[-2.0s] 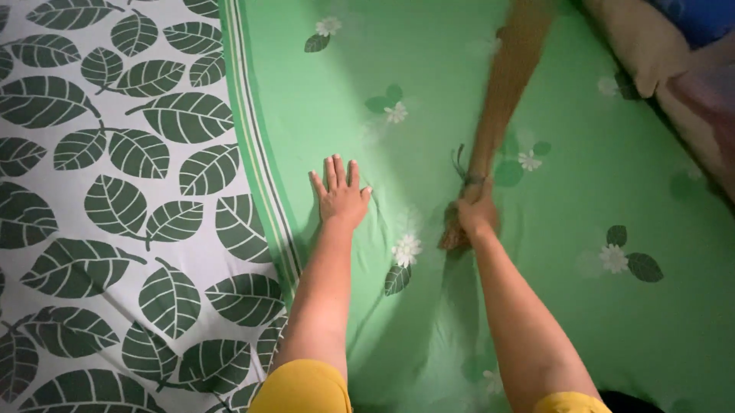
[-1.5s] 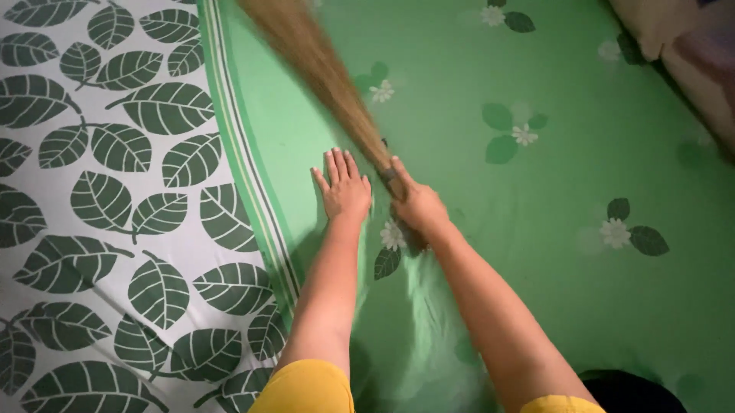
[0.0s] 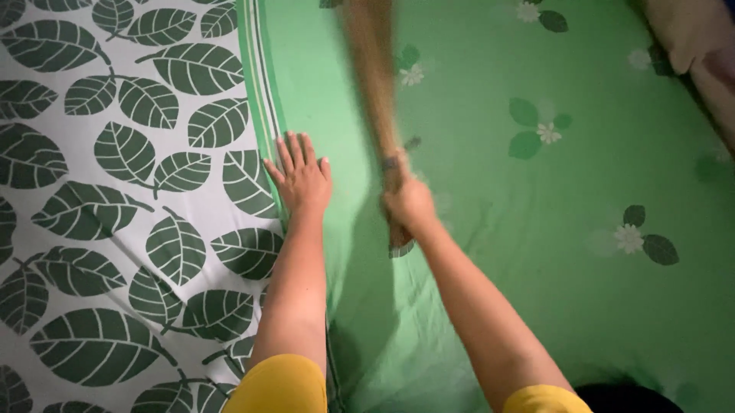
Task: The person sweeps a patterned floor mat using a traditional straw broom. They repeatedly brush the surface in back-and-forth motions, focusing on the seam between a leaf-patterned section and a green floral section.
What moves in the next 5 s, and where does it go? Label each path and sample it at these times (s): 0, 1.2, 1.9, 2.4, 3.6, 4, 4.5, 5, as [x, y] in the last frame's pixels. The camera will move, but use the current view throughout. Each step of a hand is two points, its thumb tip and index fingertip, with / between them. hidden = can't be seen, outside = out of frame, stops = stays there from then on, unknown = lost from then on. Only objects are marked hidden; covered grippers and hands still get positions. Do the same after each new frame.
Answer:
straw stick broom: [380, 112] [333, 130] [334, 127] [379, 111] [549, 152] [347, 107] [431, 120] [419, 116]
left hand: [324, 161]/[304, 137] [368, 194]/[354, 171] [328, 171]/[314, 162] [383, 188]/[370, 151] [457, 215]/[467, 186] [360, 168]/[337, 133] [408, 201]/[401, 153] [402, 193]/[394, 146]
right hand: [385, 198]/[398, 155] [385, 223]/[384, 178] [355, 214]/[365, 167] [461, 196]/[484, 175] [459, 204]/[477, 188] [458, 202]/[481, 186] [465, 192]/[480, 176] [440, 182]/[439, 169]

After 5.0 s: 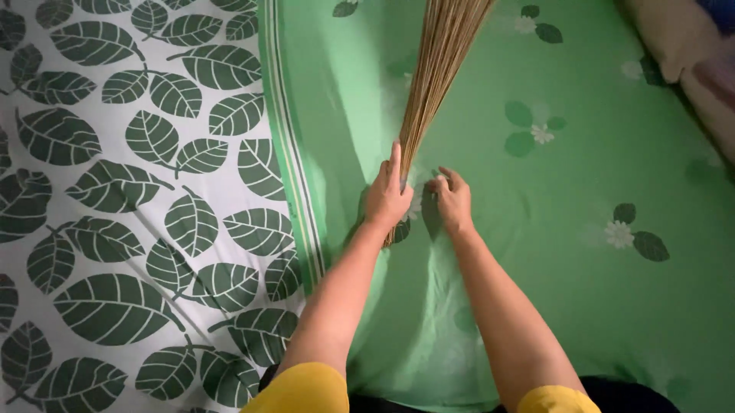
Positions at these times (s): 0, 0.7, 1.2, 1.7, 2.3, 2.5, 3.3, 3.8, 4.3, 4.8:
straw stick broom: [418, 112] [402, 116] [272, 127] [431, 102] [259, 116] [362, 98] [172, 140] [446, 100] [336, 118] [503, 120]
left hand: [402, 184]/[396, 139] [342, 170]/[343, 163] [299, 184]/[276, 165] [309, 181]/[281, 163] [307, 179]/[281, 163] [293, 171]/[270, 153] [267, 180]/[241, 165] [371, 185]/[354, 160] [367, 181]/[360, 162] [384, 171]/[389, 147]
right hand: [439, 178]/[438, 167] [378, 192]/[402, 162] [343, 200]/[332, 166] [407, 176]/[431, 151] [312, 178]/[315, 161] [376, 165]/[388, 126] [269, 187]/[248, 165] [424, 171]/[447, 148] [394, 194]/[386, 155] [482, 180]/[508, 155]

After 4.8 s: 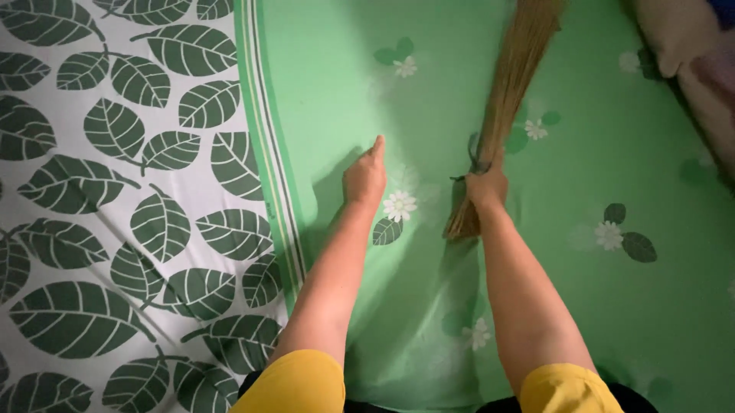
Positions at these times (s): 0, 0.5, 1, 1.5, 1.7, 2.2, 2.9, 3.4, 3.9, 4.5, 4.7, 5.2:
straw stick broom: [498, 112] [377, 83] [537, 92] [462, 67] [559, 98] [514, 115] [324, 122] [478, 130] [340, 127] [482, 120] [438, 114] [334, 114]
left hand: [373, 163]/[378, 139] [387, 157]/[377, 135] [441, 144]/[428, 120] [447, 145]/[434, 118] [448, 145]/[435, 117] [444, 163]/[436, 138] [359, 142]/[332, 124] [361, 178]/[340, 154] [344, 180]/[332, 154] [343, 178]/[324, 154] stops
right hand: [474, 175]/[502, 149] [411, 162]/[412, 120] [500, 152]/[526, 133] [471, 125]/[483, 92] [517, 155]/[533, 146] [490, 180]/[520, 159] [380, 218]/[375, 180] [450, 206]/[482, 178] [380, 213]/[383, 171] [460, 200]/[490, 168] [423, 197]/[445, 168] [386, 196]/[379, 151]

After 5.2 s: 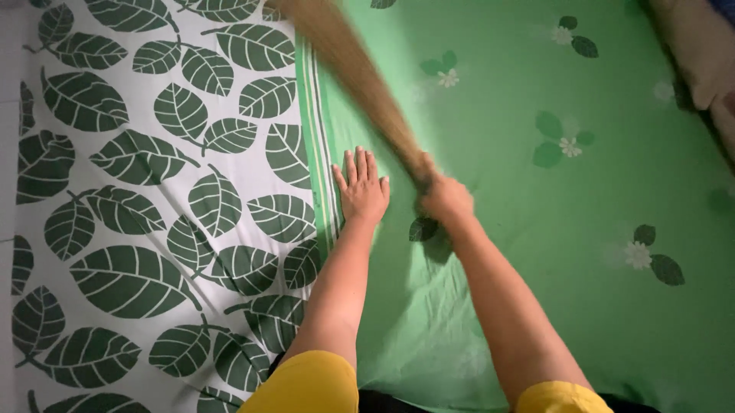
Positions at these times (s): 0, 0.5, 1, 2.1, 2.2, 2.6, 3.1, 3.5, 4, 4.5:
straw stick broom: [387, 117] [456, 118] [397, 116] [454, 113] [514, 122] [504, 130] [415, 123] [380, 113] [294, 113] [305, 99]
left hand: [385, 179]/[369, 154] [385, 176]/[368, 153] [385, 178]/[368, 154] [416, 182]/[402, 158] [434, 187]/[423, 163] [446, 185]/[437, 162] [377, 167]/[366, 143] [339, 149]/[326, 139] [342, 160]/[305, 127] [299, 136]/[279, 143]
right hand: [428, 199]/[425, 156] [437, 200]/[462, 164] [425, 199]/[432, 155] [464, 193]/[476, 153] [497, 200]/[521, 169] [485, 206]/[500, 188] [438, 197]/[444, 157] [379, 188]/[398, 146] [379, 164]/[385, 143] [382, 172]/[392, 147]

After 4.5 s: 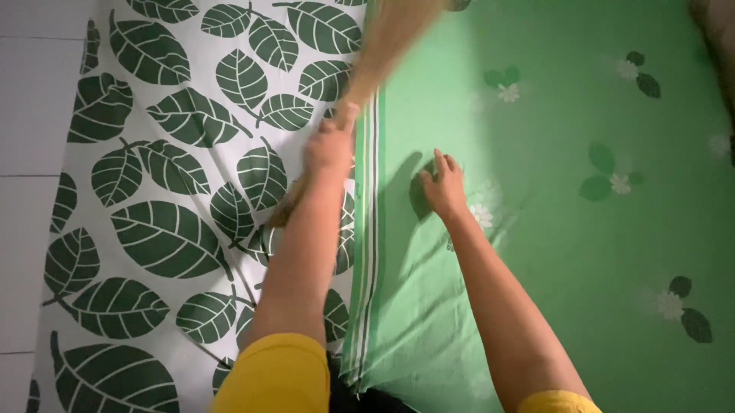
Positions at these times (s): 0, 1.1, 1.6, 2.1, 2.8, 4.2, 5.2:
straw stick broom: [362, 87] [422, 98] [457, 106] [517, 135] [657, 186] [540, 90] [690, 221]
left hand: [350, 123]/[325, 127] [391, 155]/[403, 126] [436, 179]/[440, 140] [510, 174]/[497, 140] [514, 217]/[512, 194] [522, 168]/[517, 141] [557, 217]/[551, 188]
right hand: [421, 174]/[435, 151] [453, 191]/[474, 175] [475, 183]/[480, 175] [507, 180]/[495, 181] [597, 227]/[613, 231] [529, 142]/[542, 132] [628, 261]/[663, 261]

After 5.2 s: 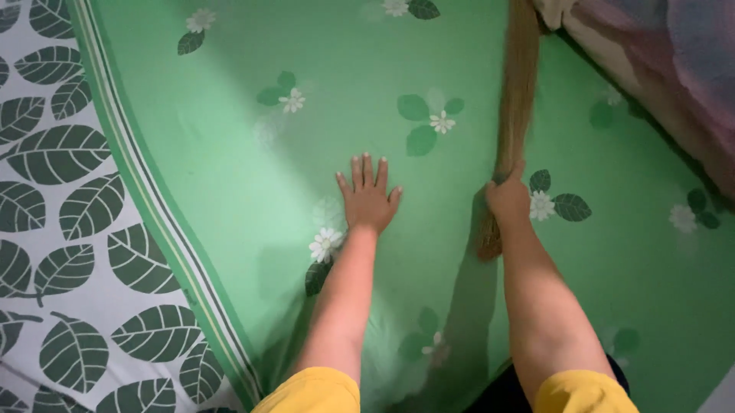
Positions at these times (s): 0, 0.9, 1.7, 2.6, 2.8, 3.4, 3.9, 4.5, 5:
straw stick broom: [513, 119] [293, 143] [187, 179] [271, 165] [175, 199] [441, 127] [270, 164] [435, 117] [357, 113]
left hand: [399, 189]/[382, 163] [293, 175]/[261, 150] [251, 213]/[229, 200] [248, 195]/[235, 208] [242, 173]/[233, 192] [323, 203]/[300, 184] [330, 215]/[307, 195] [345, 194]/[322, 169] [363, 184]/[340, 161]
right hand: [487, 183]/[516, 164] [357, 212]/[352, 188] [280, 236]/[262, 198] [310, 243]/[312, 199] [273, 261]/[266, 232] [430, 196]/[454, 170] [333, 228]/[324, 190] [427, 183]/[449, 153] [388, 175]/[392, 139]

